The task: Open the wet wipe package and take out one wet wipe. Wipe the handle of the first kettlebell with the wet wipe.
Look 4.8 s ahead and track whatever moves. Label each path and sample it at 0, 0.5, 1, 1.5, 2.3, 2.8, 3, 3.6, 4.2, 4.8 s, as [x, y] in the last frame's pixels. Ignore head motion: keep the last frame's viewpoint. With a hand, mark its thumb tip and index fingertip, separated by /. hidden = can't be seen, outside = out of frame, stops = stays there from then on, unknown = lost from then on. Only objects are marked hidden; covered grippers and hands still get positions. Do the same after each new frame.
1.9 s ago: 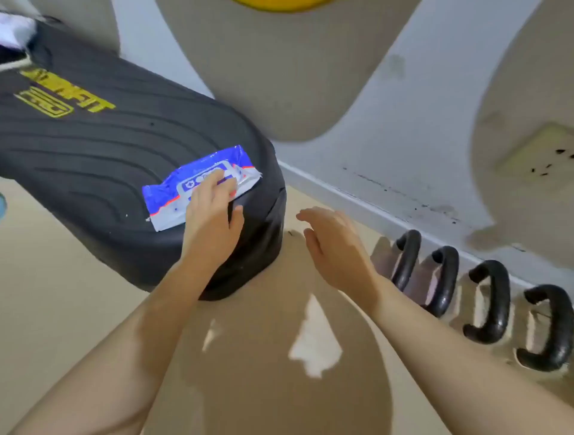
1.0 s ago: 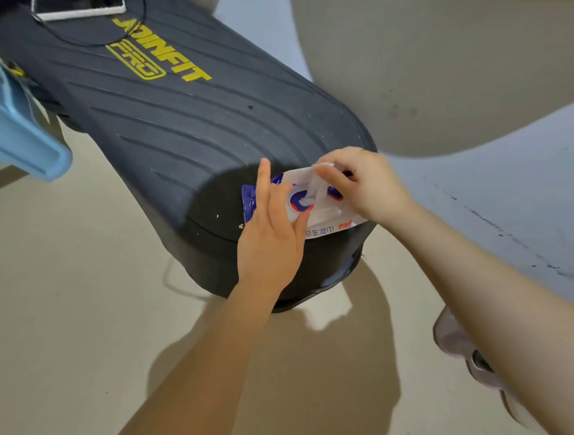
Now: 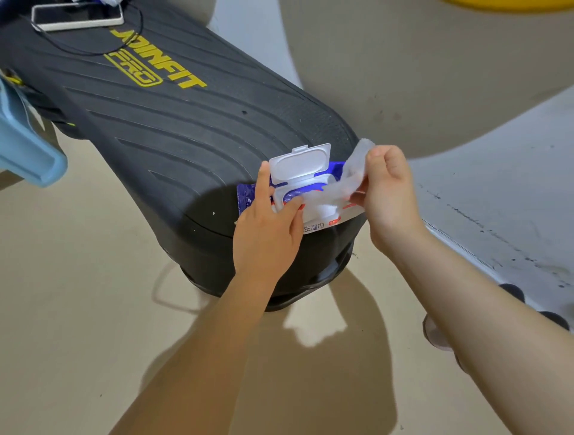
blue and white wet wipe package: [300, 195] [300, 196] [303, 196] [316, 188] stops
white wet wipe: [346, 179] [368, 214] [382, 232] [439, 281] [561, 360] outside [524, 309] hidden hidden [494, 327]
left hand: [297, 206]/[298, 201] [297, 207]/[294, 210] [305, 219]/[297, 200] [444, 272]/[432, 274] [539, 325]/[546, 343] [509, 337]/[489, 318] [513, 347]/[508, 335] [507, 349]/[496, 340] [507, 349]/[497, 340] [512, 351]/[495, 339]
right hand: [374, 146]/[364, 162] [395, 179]/[386, 179] [405, 191]/[400, 196] [464, 227]/[450, 243] [568, 310]/[536, 334] outside [522, 338]/[533, 347] [500, 324]/[495, 328] [506, 312]/[495, 311] [495, 319]/[475, 311]

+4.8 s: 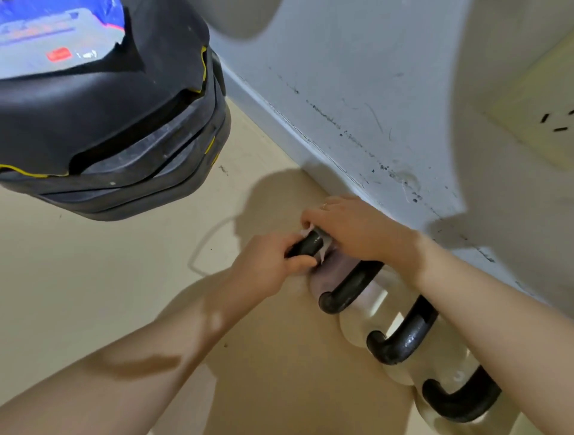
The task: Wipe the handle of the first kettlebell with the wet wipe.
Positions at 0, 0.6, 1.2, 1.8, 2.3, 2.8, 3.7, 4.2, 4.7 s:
white wet wipe: [321, 239] [340, 205] [340, 196] [343, 220] [348, 220] [331, 221] [292, 258] [296, 261] [280, 244]
left hand: [317, 260]/[313, 250] [317, 258]/[308, 256] [316, 260]/[314, 256] [314, 260]/[309, 259] [308, 264]/[314, 260] [292, 269]/[313, 249] [273, 261]/[290, 239] [250, 245]/[267, 226] [244, 249]/[264, 245]
right hand: [322, 230]/[305, 221] [349, 213]/[328, 200] [360, 180]/[339, 198] [333, 207]/[330, 202] [338, 214]/[336, 199] [343, 220]/[351, 223] [283, 265]/[299, 249] [285, 269]/[329, 242] [285, 284]/[301, 284]

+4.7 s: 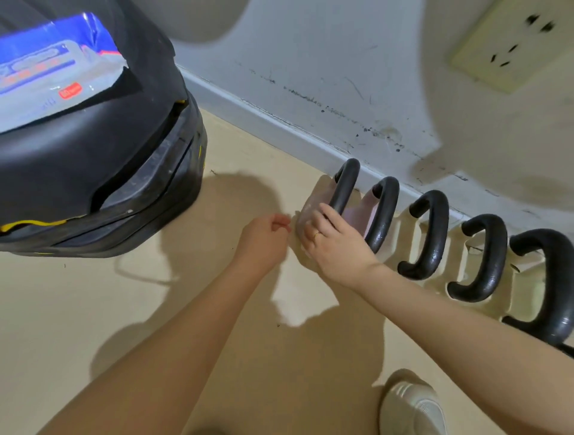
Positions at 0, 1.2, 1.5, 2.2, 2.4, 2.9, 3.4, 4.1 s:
white wet wipe: [303, 220] [329, 189] [332, 193] [345, 197] [338, 209] [338, 184] [339, 191] [325, 214]
left hand: [279, 232]/[293, 224] [315, 214]/[324, 205] [327, 222]/[332, 219] [344, 234]/[333, 232] [337, 239]/[328, 238] [342, 218]/[335, 219] [343, 217]/[340, 213] [287, 211]/[300, 204]
right hand: [322, 250]/[330, 248] [336, 184]/[333, 188] [335, 177]/[343, 190] [340, 173]/[344, 190] [329, 180]/[343, 197] [343, 159]/[341, 163] [340, 176]/[330, 185] [319, 208]/[319, 215]

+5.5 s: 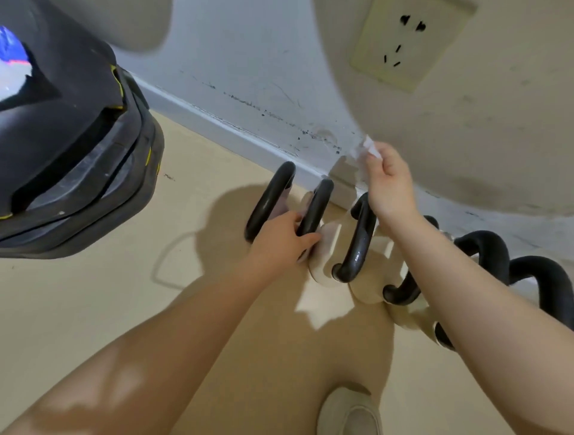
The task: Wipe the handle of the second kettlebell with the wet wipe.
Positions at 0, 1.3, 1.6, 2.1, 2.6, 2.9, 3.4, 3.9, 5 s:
white wet wipe: [368, 158] [276, 218] [299, 194] [313, 202] [324, 192] [315, 210] [293, 257] hidden [300, 219]
left hand: [319, 231]/[311, 228] [287, 255]/[280, 257] [281, 258]/[281, 259] [302, 244]/[290, 254] [310, 232]/[297, 242] [290, 251]/[307, 233] [246, 222]/[283, 229] [249, 226]/[279, 239] [308, 250]/[305, 247]
right hand: [368, 149]/[358, 143] [277, 215]/[279, 233] [305, 190]/[302, 179] [329, 190]/[307, 193] [322, 189]/[339, 177] [298, 213]/[320, 193] [281, 252]/[288, 242] [302, 199]/[303, 198] [306, 224]/[294, 212]

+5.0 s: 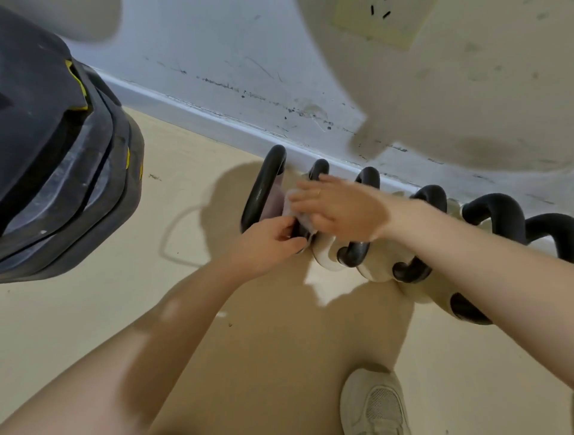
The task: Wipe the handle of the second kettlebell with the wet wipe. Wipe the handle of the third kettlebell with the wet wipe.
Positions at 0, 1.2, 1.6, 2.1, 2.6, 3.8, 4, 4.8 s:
white wet wipe: [298, 206] hidden [312, 191] [288, 254] [305, 209] [386, 160] [413, 165] [363, 212]
left hand: [309, 239]/[306, 236] [303, 237]/[287, 242] [303, 234]/[310, 226] [258, 218]/[288, 224] [262, 229]/[285, 215] [313, 193]/[327, 187] [369, 201]/[361, 194] [372, 233]/[357, 241]
right hand: [304, 212]/[291, 200] [320, 178]/[307, 168] [297, 199]/[302, 193] [278, 264]/[308, 232] [300, 249]/[305, 209] [380, 169]/[403, 141] [431, 154]/[421, 149] [369, 213]/[350, 211]

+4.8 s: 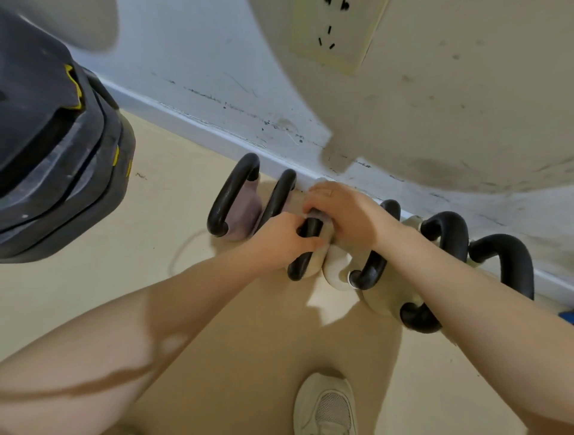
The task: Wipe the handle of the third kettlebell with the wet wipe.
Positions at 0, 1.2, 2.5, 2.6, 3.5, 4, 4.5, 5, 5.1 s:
white wet wipe: [321, 219] [323, 198] [326, 210] [326, 208] [321, 232] [327, 218] [321, 242] [310, 247] [309, 251]
left hand: [325, 238]/[308, 244] [326, 235]/[309, 240] [311, 244]/[319, 243] [310, 245]/[317, 230] [281, 221]/[308, 239] [286, 209]/[297, 222] [282, 219]/[305, 228] [273, 230]/[294, 240] [282, 235]/[294, 255]
right hand: [327, 220]/[309, 218] [328, 210]/[304, 198] [337, 205]/[348, 203] [337, 203]/[327, 210] [315, 237]/[323, 224] [302, 257]/[310, 257] [303, 272]/[300, 254] [298, 262]/[314, 229] [288, 256]/[296, 245]

